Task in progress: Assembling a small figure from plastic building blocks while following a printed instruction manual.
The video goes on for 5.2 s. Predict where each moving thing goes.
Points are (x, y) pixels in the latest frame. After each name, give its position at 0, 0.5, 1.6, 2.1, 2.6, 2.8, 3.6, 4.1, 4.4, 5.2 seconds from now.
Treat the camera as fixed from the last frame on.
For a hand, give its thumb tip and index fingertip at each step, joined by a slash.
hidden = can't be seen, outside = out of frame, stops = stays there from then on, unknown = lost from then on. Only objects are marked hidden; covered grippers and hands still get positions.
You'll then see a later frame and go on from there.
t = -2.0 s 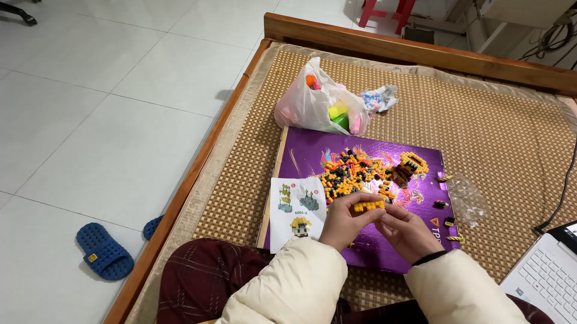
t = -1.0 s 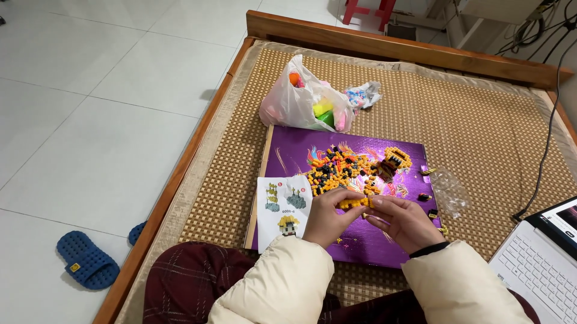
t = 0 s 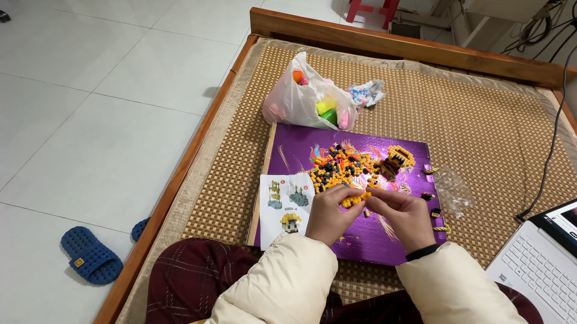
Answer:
yellow building block assembly: (356, 199) (357, 199) (356, 199) (356, 199) (357, 199) (357, 198) (357, 199) (361, 202) (363, 204) (345, 213)
left hand: (364, 201)/(364, 192) (365, 201)/(367, 191) (365, 202)/(365, 192) (366, 203)/(363, 191) (369, 203)/(366, 192) (368, 203)/(365, 190) (367, 202)/(365, 192) (372, 207)/(372, 195) (374, 211)/(374, 198) (348, 219)/(347, 213)
right hand: (369, 200)/(370, 189) (372, 200)/(369, 190) (371, 200)/(369, 191) (372, 201)/(370, 190) (373, 200)/(372, 190) (374, 197)/(372, 187) (372, 200)/(371, 190) (374, 207)/(375, 195) (376, 209)/(377, 194) (348, 184)/(348, 177)

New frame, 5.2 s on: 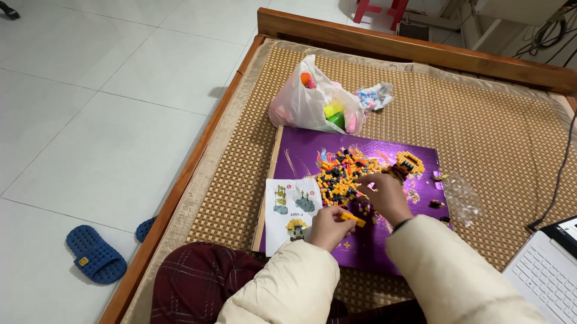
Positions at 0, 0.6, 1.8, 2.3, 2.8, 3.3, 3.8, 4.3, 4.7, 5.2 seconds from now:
yellow building block assembly: (352, 219) (346, 215) (370, 212) (369, 212) (370, 211) (370, 211) (363, 201) (366, 206) (366, 207) (366, 211)
left hand: (356, 224)/(354, 219) (350, 222)/(349, 214) (374, 216)/(374, 211) (374, 213)/(373, 210) (374, 213)/(373, 212) (374, 214)/(374, 213) (373, 208)/(371, 205) (371, 204)/(368, 206) (370, 203)/(366, 204) (363, 204)/(360, 205)
right hand: (357, 189)/(357, 182) (342, 181)/(344, 179) (374, 204)/(368, 199) (371, 205)/(366, 199) (373, 205)/(369, 199) (372, 207)/(368, 200) (372, 210)/(373, 197) (372, 213)/(376, 197) (373, 212)/(376, 199) (379, 205)/(381, 202)

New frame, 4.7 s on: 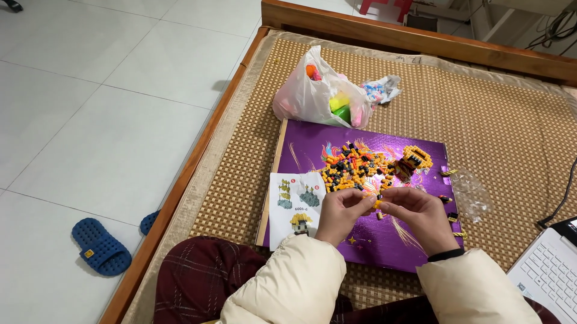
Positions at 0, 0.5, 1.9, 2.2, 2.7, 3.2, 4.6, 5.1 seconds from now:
yellow building block assembly: (373, 202) (373, 206) (353, 214) (353, 216) (354, 216) (370, 213) (374, 198) (373, 198)
left hand: (377, 198)/(373, 199) (370, 199)/(367, 200) (352, 209)/(350, 209) (352, 211)/(350, 211) (353, 211)/(351, 212) (367, 211)/(364, 206) (377, 201)/(371, 193) (378, 200)/(371, 192)
right hand: (380, 207)/(383, 194) (386, 200)/(388, 197) (351, 187)/(353, 185) (351, 188)/(351, 182) (348, 187)/(350, 184) (387, 208)/(387, 200) (380, 193)/(377, 186) (378, 193)/(375, 187)

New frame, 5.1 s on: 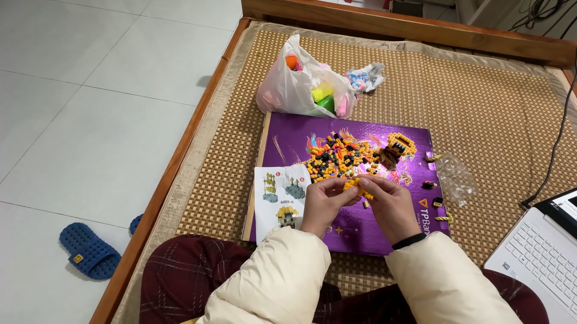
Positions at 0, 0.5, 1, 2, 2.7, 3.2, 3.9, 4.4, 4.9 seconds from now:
yellow building block assembly: (357, 187) (357, 188) (356, 188) (344, 197) (344, 200) (352, 192) stops
small yellow brick: hidden hidden hidden hidden (366, 179) (359, 180) (351, 184) (350, 185) hidden
left hand: (361, 190)/(355, 182) (363, 190)/(356, 182) (362, 190)/(354, 182) (340, 191)/(337, 188) (343, 191)/(340, 192) (346, 186)/(346, 186) (348, 184)/(348, 183) (348, 187)/(347, 185) (349, 189)/(348, 186)
right hand: (362, 182)/(360, 176) (361, 182)/(360, 175) (361, 182)/(360, 175) (347, 175)/(346, 168) (362, 185)/(366, 176) (362, 185)/(362, 174) (355, 187)/(353, 180) stops

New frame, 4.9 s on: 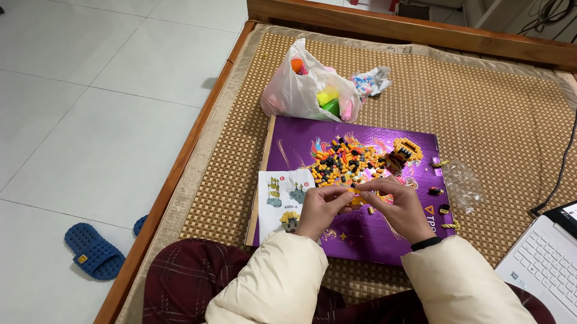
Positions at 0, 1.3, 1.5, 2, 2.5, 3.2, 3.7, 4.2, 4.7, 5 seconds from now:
yellow building block assembly: (355, 198) (329, 196) (330, 191) (345, 195) (344, 195) (344, 190) (350, 191) stops
small yellow brick: hidden hidden hidden hidden (379, 195) (368, 189) (366, 188) (362, 191) hidden hidden
left hand: (356, 195)/(355, 191) (328, 182)/(329, 183) (323, 181)/(329, 182) (343, 192)/(340, 188) (351, 200)/(340, 189) (355, 196)/(350, 189) (359, 200)/(353, 190) (363, 202)/(353, 187) stops
right hand: (362, 194)/(357, 187) (382, 186)/(387, 176) (367, 176)/(368, 173) (365, 169)/(368, 165) (386, 199)/(382, 191) (370, 196)/(371, 188) (369, 190)/(368, 185) (361, 192)/(360, 188) stops

